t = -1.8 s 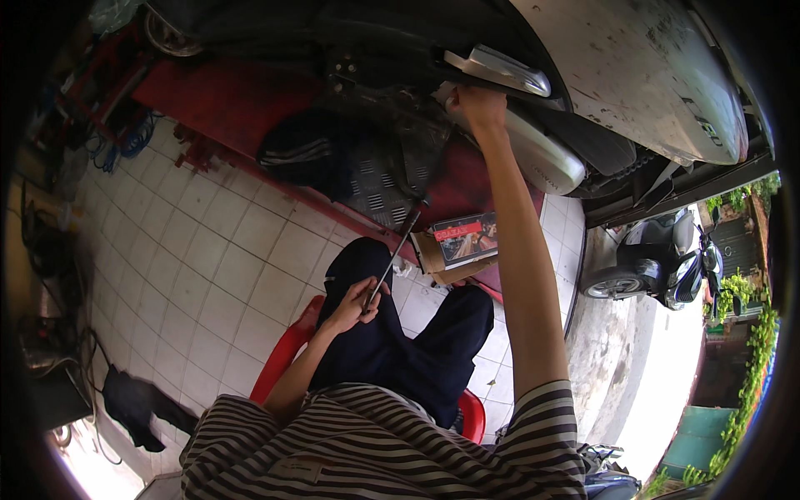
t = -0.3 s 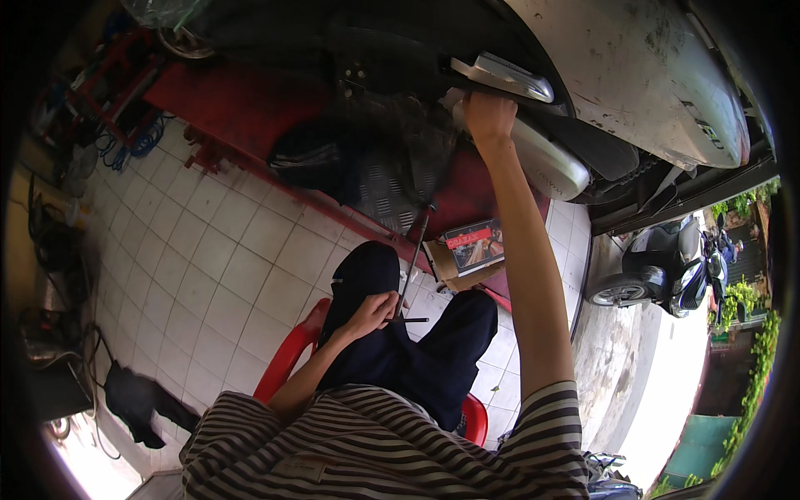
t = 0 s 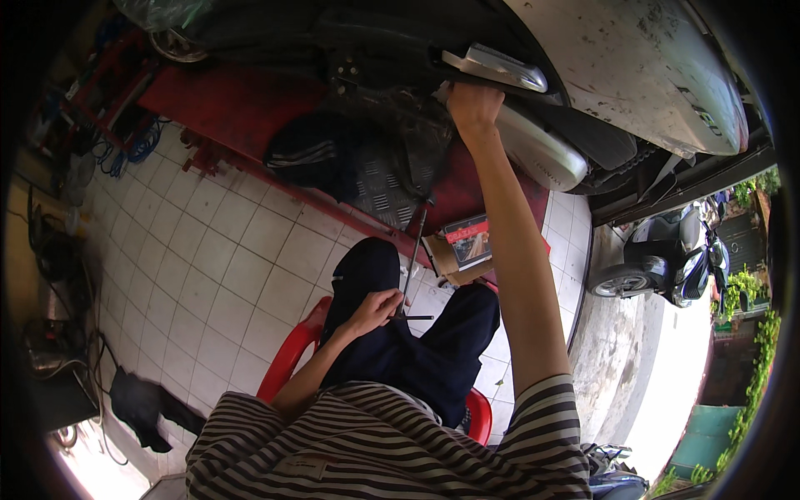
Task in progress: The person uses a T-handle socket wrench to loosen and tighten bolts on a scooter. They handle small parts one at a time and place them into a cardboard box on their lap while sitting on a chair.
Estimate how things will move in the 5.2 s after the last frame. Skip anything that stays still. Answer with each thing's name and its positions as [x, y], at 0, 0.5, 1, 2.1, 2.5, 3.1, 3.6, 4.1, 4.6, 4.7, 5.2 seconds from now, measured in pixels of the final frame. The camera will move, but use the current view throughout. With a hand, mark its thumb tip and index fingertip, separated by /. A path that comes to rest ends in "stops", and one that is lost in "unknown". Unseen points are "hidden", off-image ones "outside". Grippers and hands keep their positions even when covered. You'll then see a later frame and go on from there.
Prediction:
T-handle socket wrench: [414, 257] [419, 262] [426, 267] [430, 261] [433, 242] [458, 182] [461, 171] [457, 162] stops
left hand: [402, 295]/[406, 305] [416, 307]/[406, 311] [416, 317]/[407, 317] [415, 319]/[407, 318] [415, 311]/[409, 310] [442, 226]/[433, 240] [451, 214]/[443, 227] [451, 203]/[441, 214] [444, 202]/[437, 212] [446, 200]/[439, 210] [440, 187]/[436, 206]
right hand: [460, 77]/[466, 64] [456, 75]/[467, 61] [460, 72]/[467, 60] [455, 80]/[468, 64] [484, 142]/[484, 141] [485, 269]/[471, 249] [474, 250]/[473, 245] [476, 236]/[467, 232] [469, 239]/[464, 235] [467, 238]/[462, 234] [455, 229]/[454, 225]

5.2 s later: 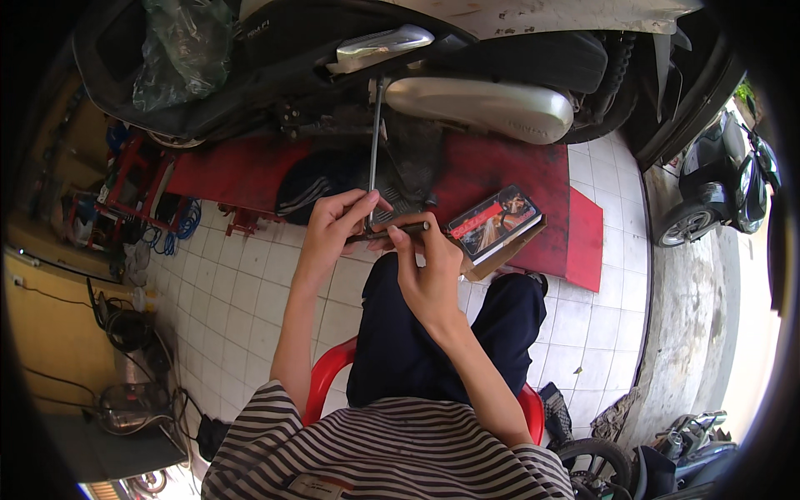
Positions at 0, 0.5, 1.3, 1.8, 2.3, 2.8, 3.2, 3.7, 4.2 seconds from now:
T-handle socket wrench: [374, 157] [379, 153] [392, 148] [390, 152] [397, 152] [394, 154] [400, 221] [414, 298] [406, 296]
small metal bolt: hidden hidden hidden hidden hidden hidden hidden [396, 80] [404, 100]
left hand: [372, 191]/[384, 210] [386, 185]/[395, 205] [401, 181]/[412, 177] [402, 172]/[415, 166] [406, 168]/[418, 161] [398, 166]/[415, 165] [396, 253]/[411, 255] [404, 333]/[415, 335] [397, 331]/[408, 332]
right hand: [396, 228]/[395, 224] [385, 220]/[397, 202] [400, 256]/[404, 227] [361, 260]/[380, 212] [376, 265]/[393, 226] [436, 311]/[419, 313] [454, 161]/[452, 154] [391, 74]/[405, 74] [411, 111]/[419, 113]

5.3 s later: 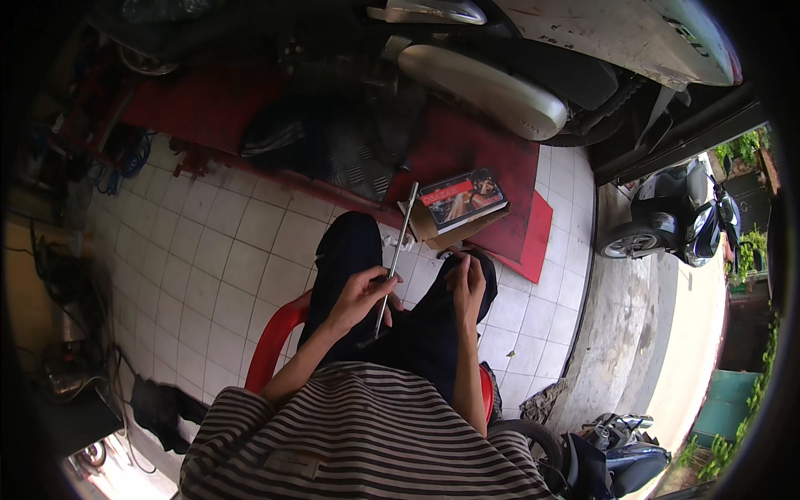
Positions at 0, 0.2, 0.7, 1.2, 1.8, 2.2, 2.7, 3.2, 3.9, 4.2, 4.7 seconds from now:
T-handle socket wrench: [398, 252] [405, 229] [440, 232] [464, 168] [462, 167] [461, 171] [466, 171] [464, 173] [464, 171] [462, 173] [457, 168]
left hand: [394, 279]/[399, 283] [408, 253]/[412, 255] [441, 266]/[448, 251] [466, 182]/[466, 174] [463, 183]/[462, 193] [464, 183]/[465, 194] [469, 181]/[471, 193] [470, 182]/[470, 192] [469, 178]/[470, 188] [469, 176]/[470, 187] [460, 170]/[465, 183]
right hand: [464, 258]/[456, 254] [420, 314]/[424, 285] [426, 302]/[427, 288] [451, 215]/[458, 191] [448, 216]/[463, 200] [409, 252]/[431, 218] [437, 252]/[439, 231] [433, 243]/[442, 220] [457, 254]/[466, 236] [456, 251]/[459, 234] [444, 308]/[430, 304]

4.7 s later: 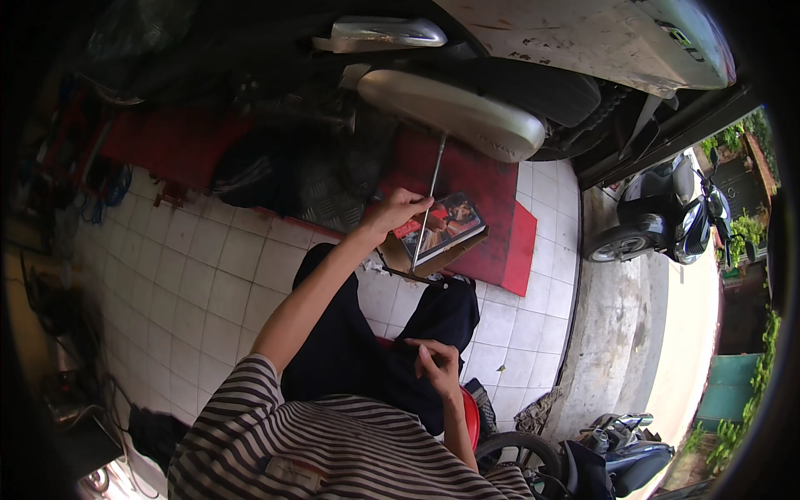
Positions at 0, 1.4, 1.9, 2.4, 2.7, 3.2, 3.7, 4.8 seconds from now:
T-handle socket wrench: [430, 197] [380, 261] [383, 263] [390, 263] [391, 263] [407, 238] [426, 203] [426, 203]
left hand: [433, 200]/[439, 212] [376, 279]/[385, 289] [380, 279]/[389, 290] [386, 281]/[393, 291] [387, 282]/[394, 293] [406, 237]/[412, 248] [428, 195]/[434, 207] [430, 193]/[435, 203]
right hand: [421, 345]/[408, 340] [454, 134]/[452, 131] [451, 133]/[446, 131] [451, 135]/[447, 130] [449, 132]/[445, 128] [472, 189]/[453, 184] [433, 297]/[424, 264] [425, 278]/[425, 270]

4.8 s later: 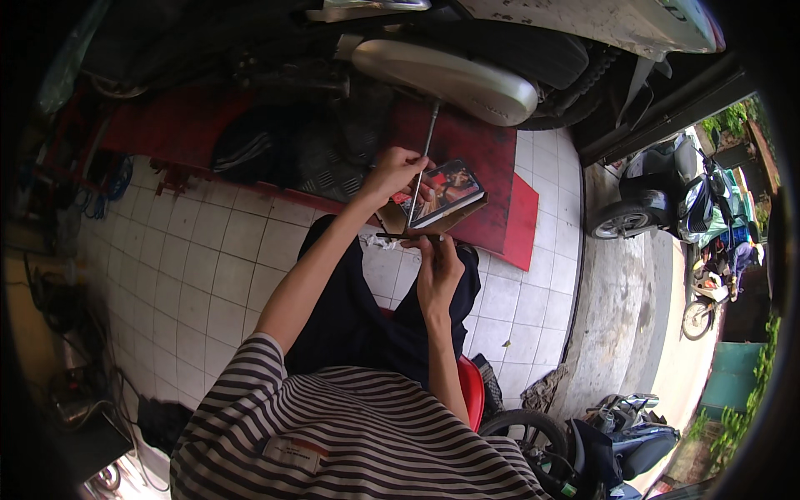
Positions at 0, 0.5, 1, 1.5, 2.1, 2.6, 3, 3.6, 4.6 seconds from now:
T-handle socket wrench: [422, 166] [424, 169] [435, 164] [428, 171] [424, 174] [374, 236] [358, 249] [353, 265] [396, 241]
small metal bolt: hidden hidden hidden hidden hidden hidden [443, 105] [437, 227] hidden
left hand: [426, 157]/[432, 168] [431, 156]/[435, 165] [438, 187]/[436, 186] [428, 185]/[430, 183] [423, 180]/[427, 180] [372, 250]/[381, 246] [358, 268]/[366, 265] [354, 280]/[360, 275] [397, 268]/[401, 255]
right hand: [423, 238]/[423, 231] [436, 233]/[435, 230] [423, 235]/[431, 216] [404, 242]/[405, 216] [411, 311]/[388, 312] [461, 131]/[448, 124] [446, 103]/[437, 101] [438, 227]/[434, 235] [387, 313]/[381, 300]

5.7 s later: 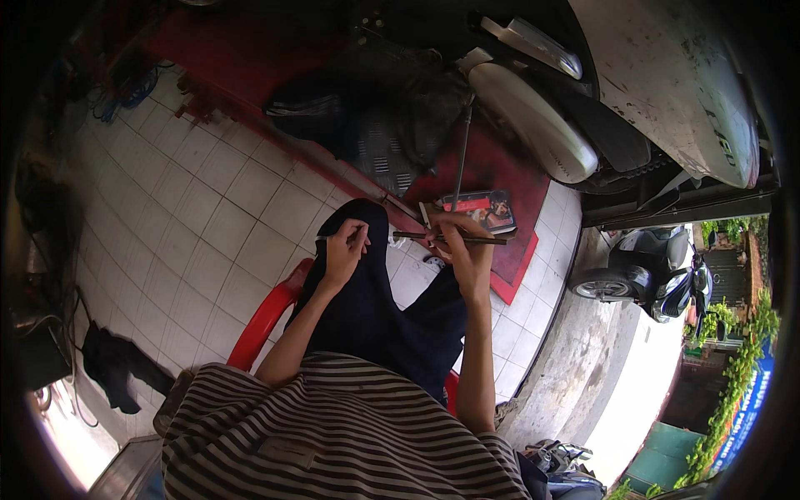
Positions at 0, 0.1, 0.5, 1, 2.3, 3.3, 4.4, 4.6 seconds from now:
left hand: [366, 228]/[368, 228] [363, 228]/[365, 231] [361, 226]/[363, 229] [362, 226]/[363, 229] [460, 179]/[459, 178] [460, 171]/[460, 172] stops
right hand: [444, 224]/[435, 218] [446, 224]/[437, 218] [456, 217]/[446, 213] [456, 207]/[450, 200] [438, 238]/[440, 219] [413, 240]/[432, 222] [403, 230]/[412, 204] [433, 239]/[449, 223]

